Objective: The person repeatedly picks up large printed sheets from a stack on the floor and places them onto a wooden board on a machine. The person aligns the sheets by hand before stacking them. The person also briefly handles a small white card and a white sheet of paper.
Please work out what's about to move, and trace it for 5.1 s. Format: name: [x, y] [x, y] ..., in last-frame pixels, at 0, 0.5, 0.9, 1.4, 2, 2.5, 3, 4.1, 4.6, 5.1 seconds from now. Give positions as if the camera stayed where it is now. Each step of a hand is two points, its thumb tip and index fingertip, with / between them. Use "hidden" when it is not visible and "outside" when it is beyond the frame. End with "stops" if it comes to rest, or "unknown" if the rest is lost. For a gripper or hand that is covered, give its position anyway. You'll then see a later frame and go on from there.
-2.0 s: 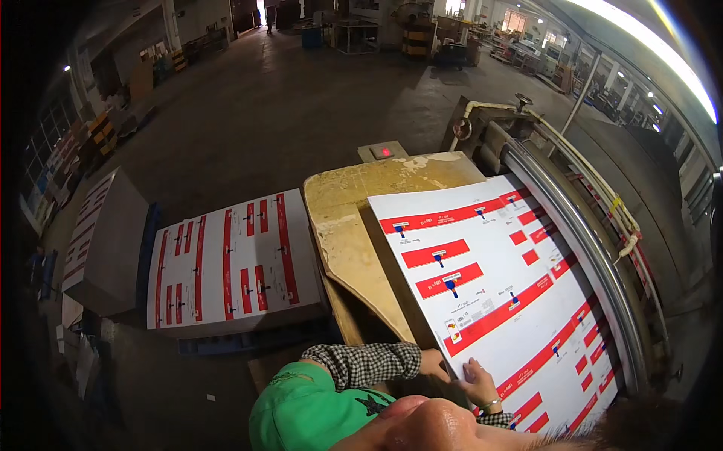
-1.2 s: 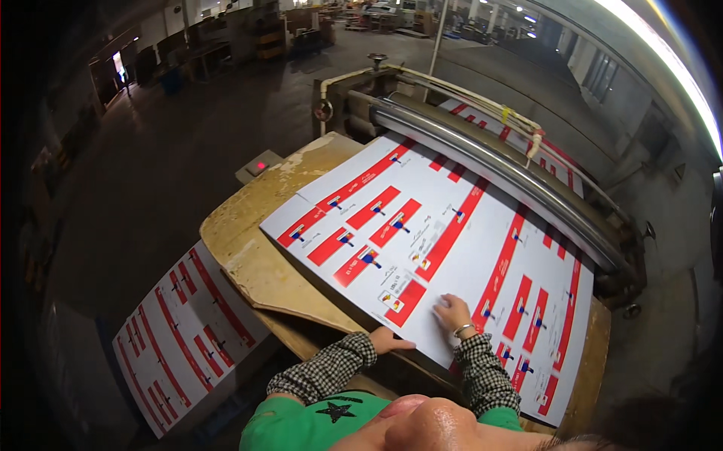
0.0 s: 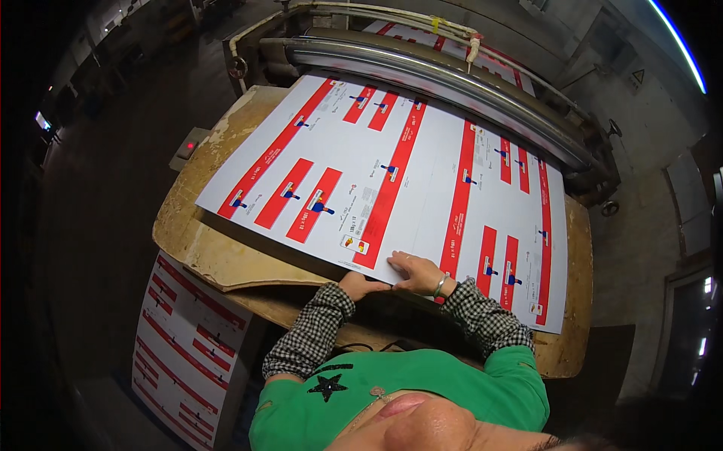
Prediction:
red and white printed sheet: [412, 189] [420, 187] [433, 159] [457, 116] hidden hidden hidden hidden hidden hidden
red and white printed sheet: hidden hidden [398, 251] [431, 202] [419, 175] [435, 122] hidden hidden hidden hidden
left hand: [388, 288]/[386, 273] [380, 282]/[373, 280] [384, 282]/[382, 272] [360, 289]/[361, 284] [373, 279]/[376, 265] [371, 273]/[372, 262] [285, 304]/[286, 295] [272, 400]/[277, 403] [275, 388]/[274, 396] [277, 391]/[280, 399]
right hand: [397, 285]/[391, 260] [401, 273]/[402, 269] [404, 231]/[409, 225] [397, 274]/[394, 267] [399, 239]/[397, 230] [373, 255]/[383, 236] [374, 242]/[382, 232] [269, 311]/[274, 308] [283, 288]/[294, 274] [264, 281]/[278, 273]

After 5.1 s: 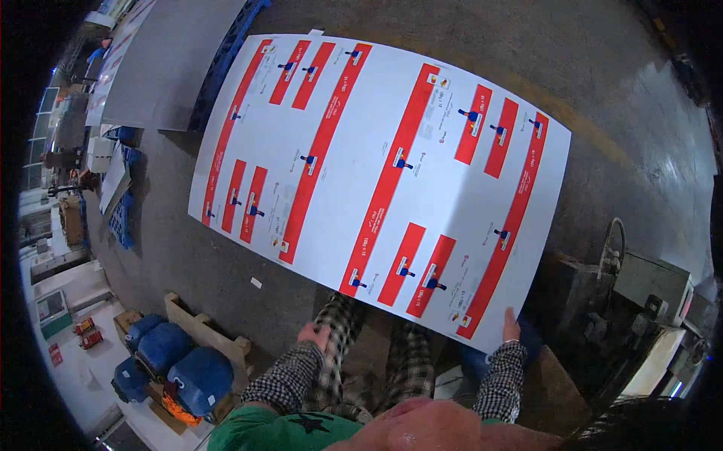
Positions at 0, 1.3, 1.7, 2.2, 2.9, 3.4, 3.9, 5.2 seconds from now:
stack of red and white printed sheets: [367, 180] [328, 155] [297, 160] [325, 220] [333, 197] [349, 178] [328, 198] [335, 191]
left hand: [326, 327]/[310, 321] [218, 225]/[227, 229] [215, 223]/[220, 225] [140, 209]/[145, 200] [149, 255]/[149, 237] [157, 214]/[160, 197] [163, 147]/[169, 137] [179, 143]/[194, 142]
right hand: [507, 309]/[511, 317] [513, 312]/[510, 331] [501, 318]/[517, 339] [527, 393]/[529, 396] outside/[433, 449] [393, 431]/[402, 421] [439, 423]/[442, 415] [439, 441]/[433, 434]

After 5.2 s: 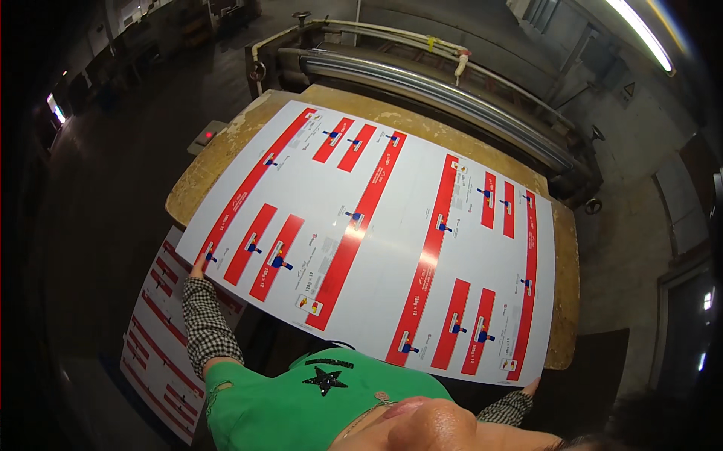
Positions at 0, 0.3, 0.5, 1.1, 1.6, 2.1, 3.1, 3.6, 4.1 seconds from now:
stack of red and white printed sheets: [390, 237] [391, 234] [388, 232] [401, 221] [400, 241] [392, 244] [389, 244] [410, 256] [400, 255]
left hand: [207, 251]/[210, 260] [182, 233]/[178, 242] [181, 226]/[172, 227] [204, 204]/[194, 212] [159, 221]/[150, 233] [185, 253]/[183, 269] [307, 318]/[314, 313] [311, 315]/[319, 312] [300, 314]/[305, 309]
right hand: [550, 374]/[541, 385] [565, 369]/[556, 372] [571, 366]/[568, 368] [569, 352]/[570, 361] [556, 381]/[548, 387] [549, 380]/[543, 395] [549, 375]/[542, 391] [551, 380]/[539, 395] [546, 381]/[532, 394]

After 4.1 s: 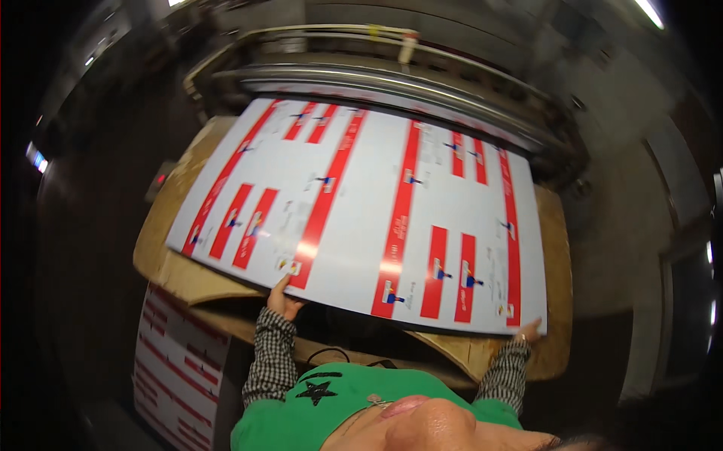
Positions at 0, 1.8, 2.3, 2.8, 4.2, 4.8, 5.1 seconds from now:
stack of red and white printed sheets: [364, 209] [352, 205] [324, 213] [217, 222] stops
red and white printed sheet: hidden hidden hidden hidden [331, 198] [356, 150] hidden
left hand: [287, 276]/[294, 271] [290, 276]/[297, 279] [290, 277]/[295, 276] [293, 287]/[301, 287] [300, 281]/[304, 279] [299, 283]/[305, 283] [299, 290]/[303, 288]
right hand: [540, 316]/[529, 330] [543, 317]/[542, 330] [370, 277]/[382, 252] [345, 276]/[342, 271] [346, 286]/[338, 270] [329, 281]/[329, 252] [340, 288]/[329, 271]

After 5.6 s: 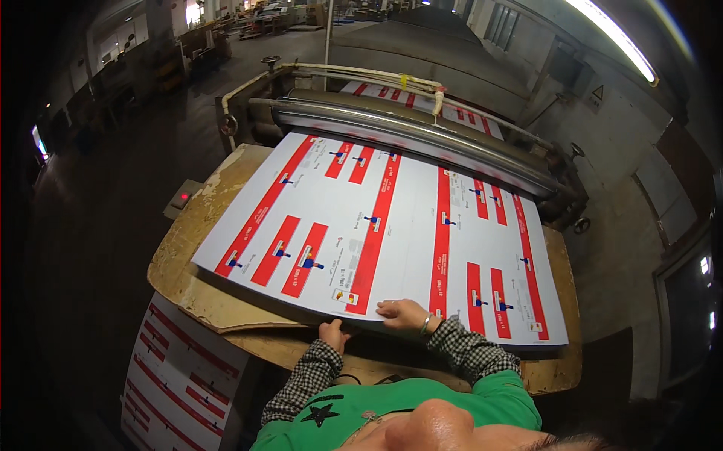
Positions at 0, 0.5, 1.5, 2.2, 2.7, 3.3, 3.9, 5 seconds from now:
red and white printed sheet: [401, 235] [408, 186] hidden hidden hidden hidden hidden hidden
red and white printed sheet: hidden hidden hidden [351, 211] [375, 197] hidden hidden hidden
right hand: [386, 318]/[379, 308] [382, 331]/[372, 297] [384, 293]/[385, 270] [399, 306]/[390, 298] [384, 283]/[388, 266] [384, 316]/[379, 312] [383, 282]/[382, 281] [382, 310]/[379, 301]

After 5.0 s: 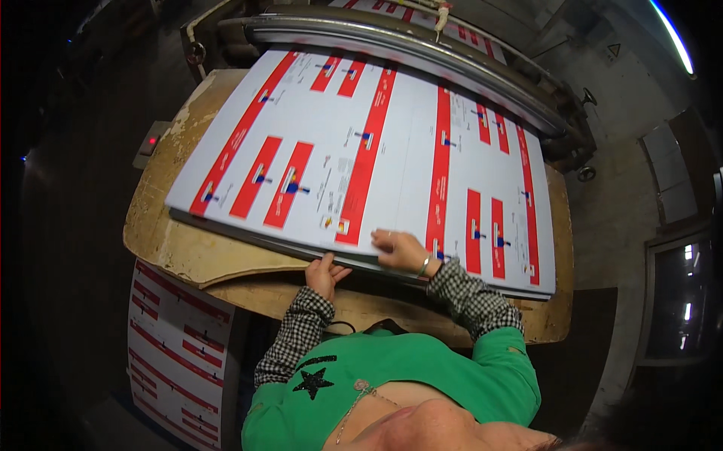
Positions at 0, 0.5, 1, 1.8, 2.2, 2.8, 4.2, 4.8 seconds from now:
red and white printed sheet: [395, 163] [401, 100] hidden hidden hidden hidden hidden hidden
red and white printed sheet: hidden hidden hidden [409, 171] [413, 171] [421, 110] hidden hidden
red and white printed sheet: hidden hidden hidden hidden hidden hidden [383, 186] [396, 139]
left hand: [330, 253]/[336, 256] [329, 248]/[338, 252] [329, 248]/[337, 252] [325, 254]/[327, 253] [320, 255]/[327, 248] [325, 249]/[330, 247] [319, 272]/[327, 271] [322, 265]/[331, 263]
right hand: [382, 253]/[378, 241] [372, 230]/[368, 199] [468, 205]/[401, 189] [377, 270]/[375, 238] [384, 265]/[386, 258] [360, 275]/[356, 228] [371, 274]/[365, 254] [369, 234]/[374, 213]

